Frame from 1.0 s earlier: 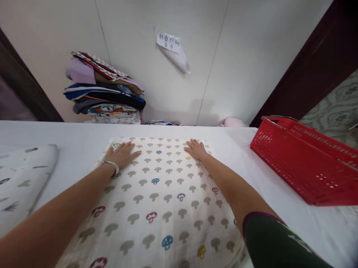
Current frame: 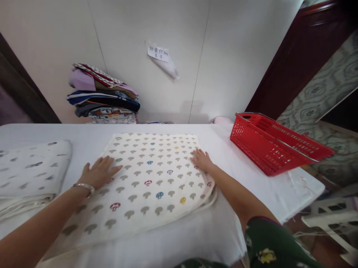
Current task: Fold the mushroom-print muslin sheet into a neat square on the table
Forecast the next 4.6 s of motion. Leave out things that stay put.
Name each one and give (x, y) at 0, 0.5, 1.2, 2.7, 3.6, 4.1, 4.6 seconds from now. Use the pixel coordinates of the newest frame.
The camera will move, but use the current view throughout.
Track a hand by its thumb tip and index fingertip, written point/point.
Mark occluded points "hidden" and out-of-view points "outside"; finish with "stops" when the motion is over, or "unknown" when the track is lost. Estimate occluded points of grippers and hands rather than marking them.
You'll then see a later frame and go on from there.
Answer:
mushroom-print muslin sheet: (150, 170) (151, 174) (159, 180) (155, 179) (152, 179) stops
left hand: (113, 172)/(118, 167) (123, 213)/(127, 198) (148, 232)/(151, 222) (160, 231)/(159, 226) (159, 223)/(157, 226) (157, 226)/(159, 220) (157, 220)/(158, 218)
right hand: (191, 160)/(192, 153) (208, 177)/(204, 170) (187, 219)/(182, 215) (182, 224)/(180, 221) (182, 219)/(180, 219) (182, 216)/(178, 216) (179, 225)/(175, 219)

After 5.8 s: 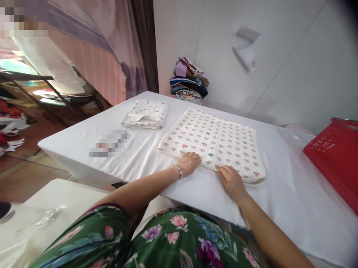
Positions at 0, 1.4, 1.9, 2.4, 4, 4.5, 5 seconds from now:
mushroom-print muslin sheet: (215, 141) (212, 137) (212, 137) (211, 138) hidden (193, 115) (218, 140)
left hand: (198, 163)/(198, 163) (168, 149)/(170, 149) (192, 164)/(192, 166) (192, 161)/(192, 164) unknown

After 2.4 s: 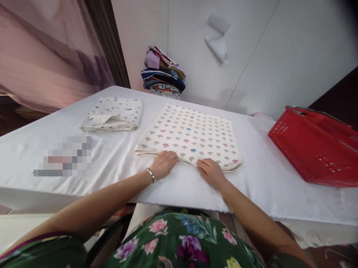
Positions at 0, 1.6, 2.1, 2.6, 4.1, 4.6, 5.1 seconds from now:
mushroom-print muslin sheet: (192, 135) hidden (171, 112) (199, 136) (189, 132) (189, 132) (192, 130)

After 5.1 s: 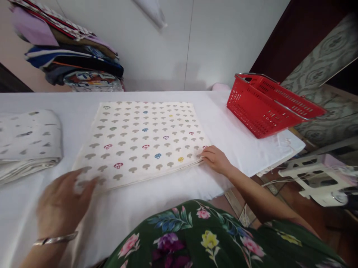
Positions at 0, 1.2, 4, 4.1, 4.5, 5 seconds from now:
mushroom-print muslin sheet: (145, 137) (155, 138) (147, 139) (148, 141) (146, 143) (149, 142)
left hand: (105, 180)/(97, 168) (108, 189)/(117, 181) unknown
right hand: (204, 157)/(200, 155) (208, 166)/(200, 164) (216, 151)/(213, 148) (212, 154)/(207, 153) (206, 160)/(202, 159) (185, 169)/(182, 167)

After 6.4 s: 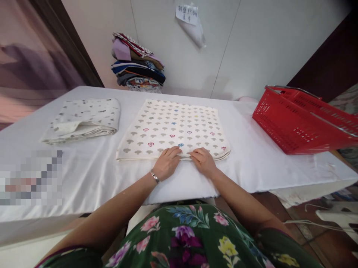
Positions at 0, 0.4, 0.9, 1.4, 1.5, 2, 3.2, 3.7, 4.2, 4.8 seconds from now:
left hand: (179, 159)/(182, 160) (178, 158)/(181, 159) (179, 157)/(181, 159) (178, 157)/(181, 159) (179, 157)/(181, 159) (179, 162)/(183, 159) (170, 158)/(169, 157) (162, 157)/(162, 159) (143, 157)/(146, 159) (142, 154)/(143, 155)
right hand: (192, 157)/(188, 154) (190, 162)/(186, 154) (187, 159)/(185, 159) (186, 159)/(184, 160) (186, 160)/(184, 162) (187, 162)/(185, 164) stops

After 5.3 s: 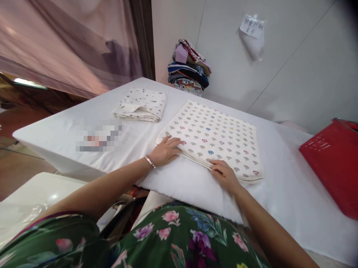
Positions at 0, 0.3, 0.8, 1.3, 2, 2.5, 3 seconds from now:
left hand: (177, 154)/(180, 154) (177, 154)/(179, 156) (174, 157)/(176, 158) (175, 158)/(177, 159) (173, 161)/(176, 162) (173, 160)/(178, 159) (160, 151)/(164, 151)

